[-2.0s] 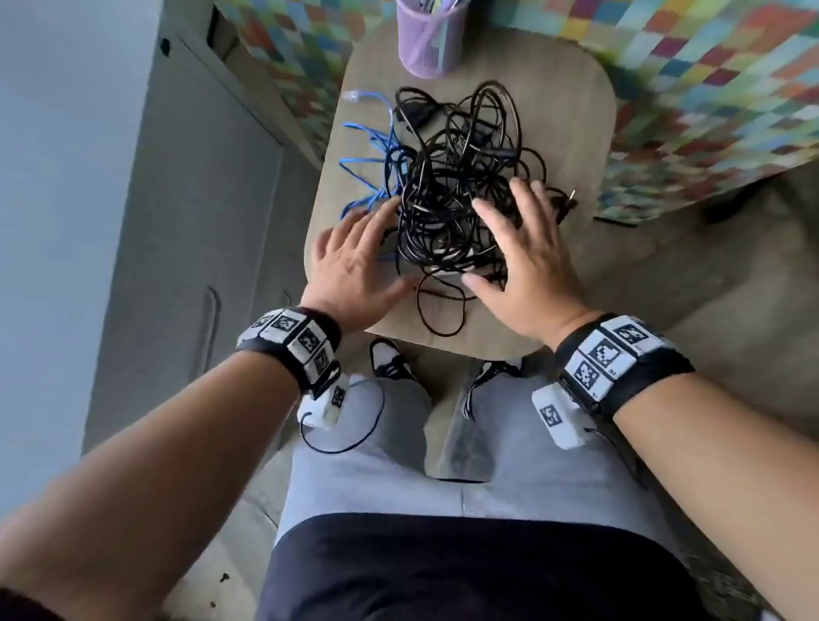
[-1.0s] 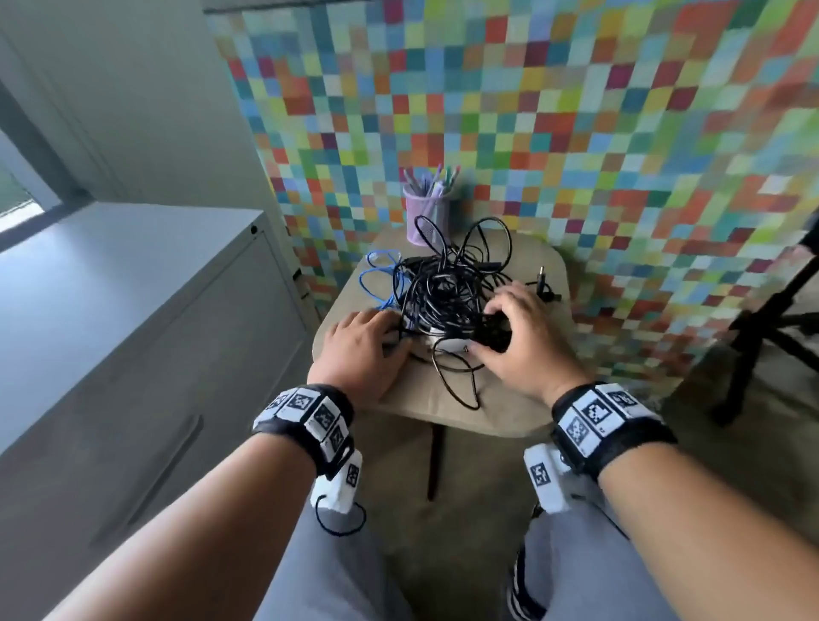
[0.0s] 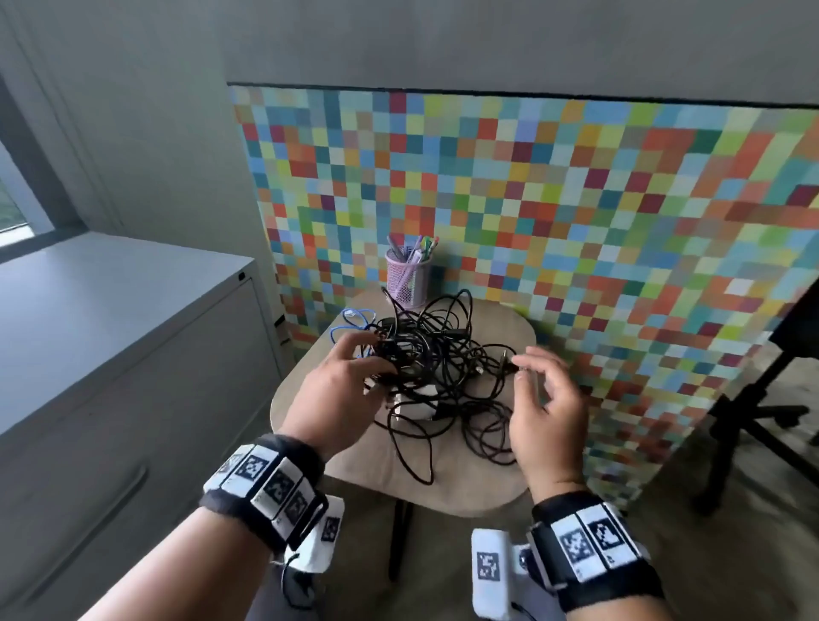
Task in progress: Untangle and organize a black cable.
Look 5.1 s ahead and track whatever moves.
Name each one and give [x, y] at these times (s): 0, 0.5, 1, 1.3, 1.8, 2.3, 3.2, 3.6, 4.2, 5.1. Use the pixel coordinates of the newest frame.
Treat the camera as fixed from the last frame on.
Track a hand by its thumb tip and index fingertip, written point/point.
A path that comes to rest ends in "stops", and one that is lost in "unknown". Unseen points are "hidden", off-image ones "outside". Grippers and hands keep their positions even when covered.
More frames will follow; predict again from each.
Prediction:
thick black cable: [420, 343] [425, 293] [407, 336] [420, 318] [425, 317] [418, 343] [460, 343] [481, 352] [480, 368] [458, 364]
left hand: [389, 385]/[399, 373] [383, 299]/[387, 286] [386, 358]/[381, 350] [397, 330]/[395, 315] [391, 325]/[400, 311] [358, 323]/[355, 321] [305, 312]/[311, 317] [355, 335]/[353, 332] [365, 348]/[366, 300] [362, 333]/[363, 313]
right hand: [526, 372]/[513, 364] [473, 330]/[466, 289] [467, 363]/[457, 349] [425, 359]/[423, 347] [409, 384]/[402, 369] [426, 365]/[412, 364] [493, 339]/[484, 327] [497, 353]/[497, 340] [453, 309]/[450, 302] [479, 362]/[494, 329]

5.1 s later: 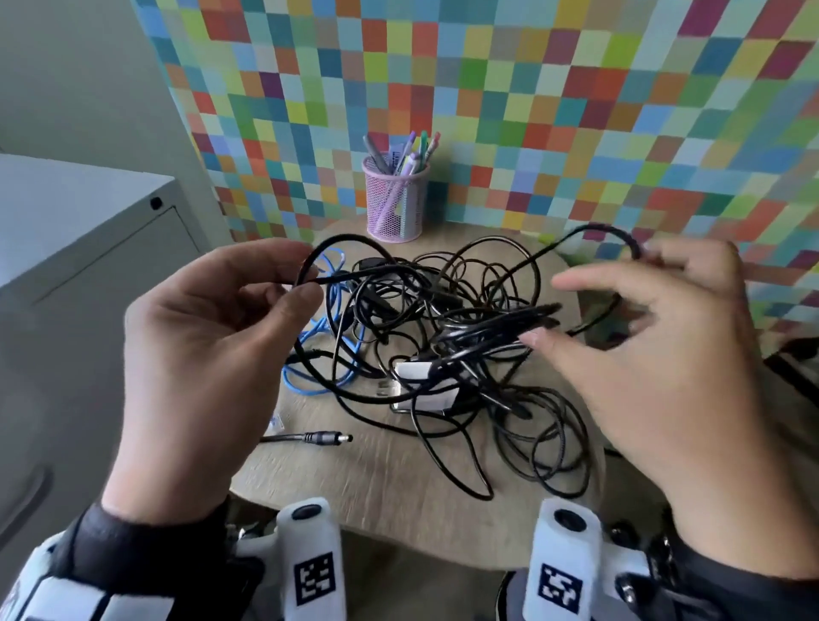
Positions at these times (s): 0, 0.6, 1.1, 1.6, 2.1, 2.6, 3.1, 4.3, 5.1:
thick black cable: [480, 330] [471, 428] [449, 438] [455, 455] [466, 456] [452, 461] [462, 485] [413, 348] [387, 403]
left hand: [318, 292]/[313, 256] [364, 338]/[380, 287] [316, 314]/[332, 305] [421, 412]/[447, 389] [436, 384]/[444, 345] [296, 303]/[313, 273] [455, 436]/[442, 386] [304, 275]/[294, 291] [223, 248]/[212, 261]
right hand: [524, 337]/[551, 277] [505, 326]/[479, 268] [451, 360]/[443, 285] [463, 355]/[440, 347] [499, 313]/[485, 310] [521, 315]/[512, 285] [539, 303]/[522, 275] [492, 310]/[487, 300] [428, 528]/[367, 447]

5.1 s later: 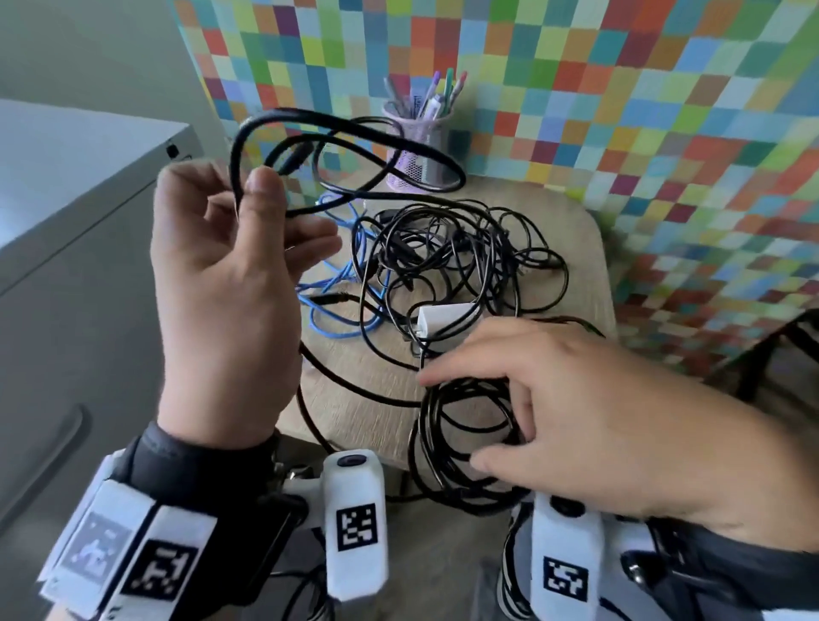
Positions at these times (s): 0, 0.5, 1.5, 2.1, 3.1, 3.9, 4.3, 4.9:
thick black cable: [422, 333] [565, 272] [546, 252] [528, 236] [492, 209] [489, 305] [522, 255] [460, 244]
left hand: [259, 171]/[248, 186] [347, 255]/[347, 205] [446, 287]/[448, 294] [402, 272]/[423, 246] [339, 206]/[349, 157] [474, 312]/[489, 266] [324, 205]/[377, 210] [294, 187]/[397, 245]
right hand: [461, 453]/[401, 378] [637, 221]/[656, 205] [561, 234]/[617, 209] [610, 222]/[671, 239] [611, 229]/[620, 207] [551, 254]/[555, 163] [676, 252]/[664, 191] [520, 312]/[518, 237]

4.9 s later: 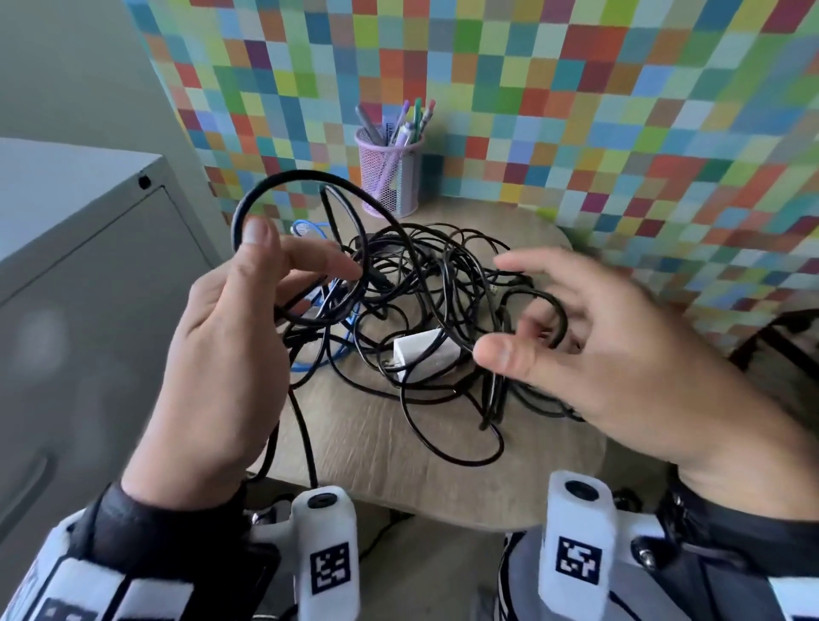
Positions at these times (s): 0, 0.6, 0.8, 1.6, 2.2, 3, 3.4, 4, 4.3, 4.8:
thick black cable: [422, 275] [475, 224] [483, 194] [392, 386] [443, 459] [456, 454] [441, 454] [424, 459] [427, 498] [416, 541]
left hand: [250, 226]/[359, 278] [386, 339]/[385, 256] [279, 302]/[319, 241] [239, 346]/[197, 334] [396, 472]/[403, 526] [378, 429]/[398, 493] [297, 467]/[358, 494] [249, 404]/[306, 406] [306, 422]/[353, 430] [341, 455]/[379, 461]
right hand: [481, 344]/[483, 265] [559, 250]/[573, 148] [585, 241]/[590, 176] [528, 426]/[476, 411] [481, 496]/[485, 484] [497, 467]/[503, 422] [503, 465]/[489, 458] [479, 487]/[457, 447] [448, 536]/[422, 531] [419, 578]/[415, 573]

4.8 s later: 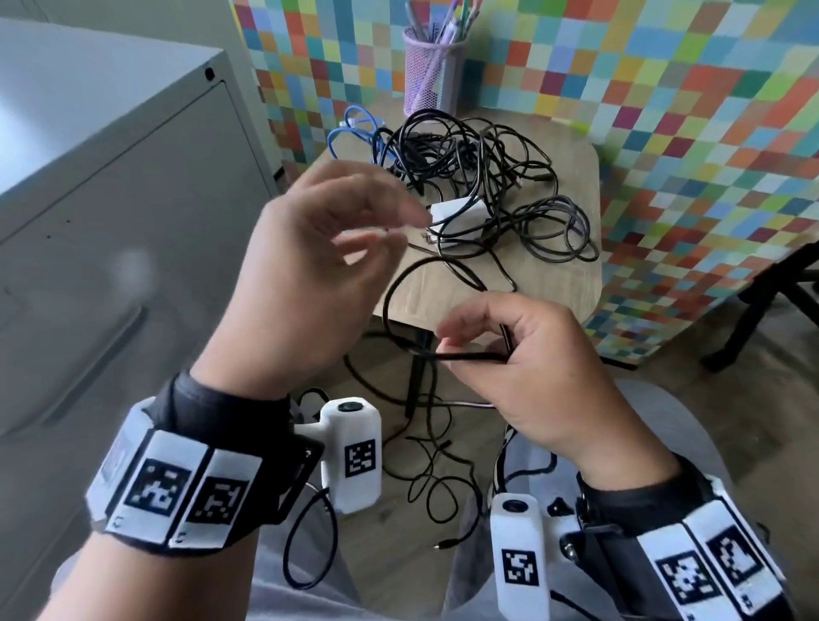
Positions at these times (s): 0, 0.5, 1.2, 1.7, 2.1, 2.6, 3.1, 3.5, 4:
thick black cable: [442, 327] [463, 339] [437, 281] [459, 310] [448, 298] [455, 285] [451, 311] [490, 249] [487, 322]
left hand: [396, 242]/[427, 229] [444, 331]/[473, 316] [332, 234]/[382, 254] [435, 287]/[434, 309] [335, 231]/[351, 151] [401, 232]/[406, 238] [434, 289]/[450, 264] [317, 216]/[354, 190] [413, 284]/[387, 338]
right hand: [441, 355]/[440, 342] [450, 338]/[447, 327] [453, 336]/[455, 349] [453, 333]/[449, 320] [478, 313]/[466, 307] [475, 308]/[476, 292] [452, 330]/[443, 320] [523, 287]/[523, 247] [544, 283]/[520, 245]

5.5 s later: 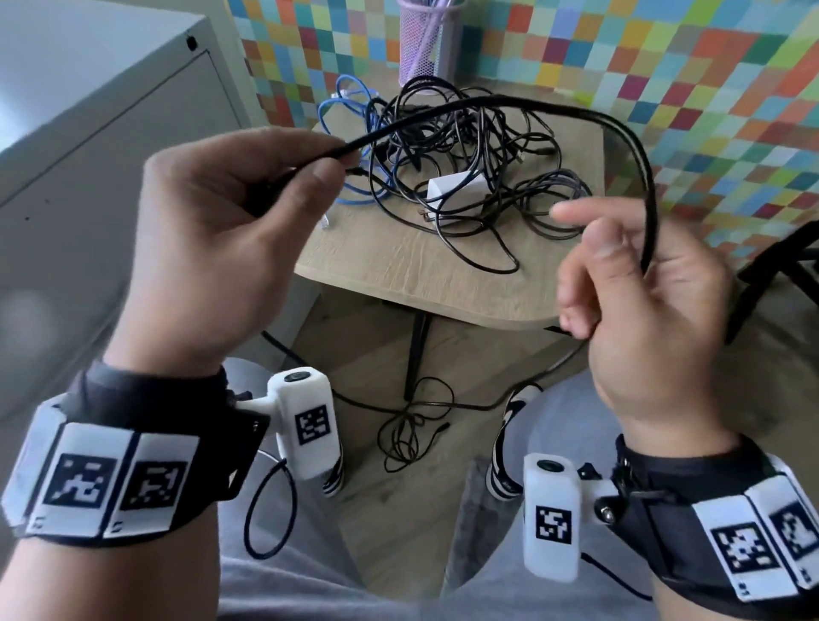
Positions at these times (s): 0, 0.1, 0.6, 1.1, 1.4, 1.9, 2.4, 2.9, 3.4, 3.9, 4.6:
thick black cable: [512, 105] [511, 126] [517, 248] [532, 216] [510, 174] [492, 249] [501, 210] [481, 249] [477, 260] [537, 206] [482, 235]
left hand: [328, 159]/[343, 144] [363, 175]/[376, 155] [445, 226]/[464, 242] [458, 283]/[450, 288] [408, 186]/[409, 203] [444, 259]/[451, 259] [385, 253]/[375, 278] [381, 168]/[416, 202] [458, 303]/[415, 318] [405, 263]/[388, 261] [436, 262]/[414, 280]
right hand: [620, 201]/[568, 208] [589, 210]/[512, 249] [607, 223]/[516, 234] [701, 200]/[575, 184] [531, 246]/[583, 151] [488, 265]/[514, 214] [703, 162]/[652, 190] [459, 344]/[452, 363] [537, 248]/[500, 269] [686, 185]/[638, 211] [565, 224]/[529, 245]

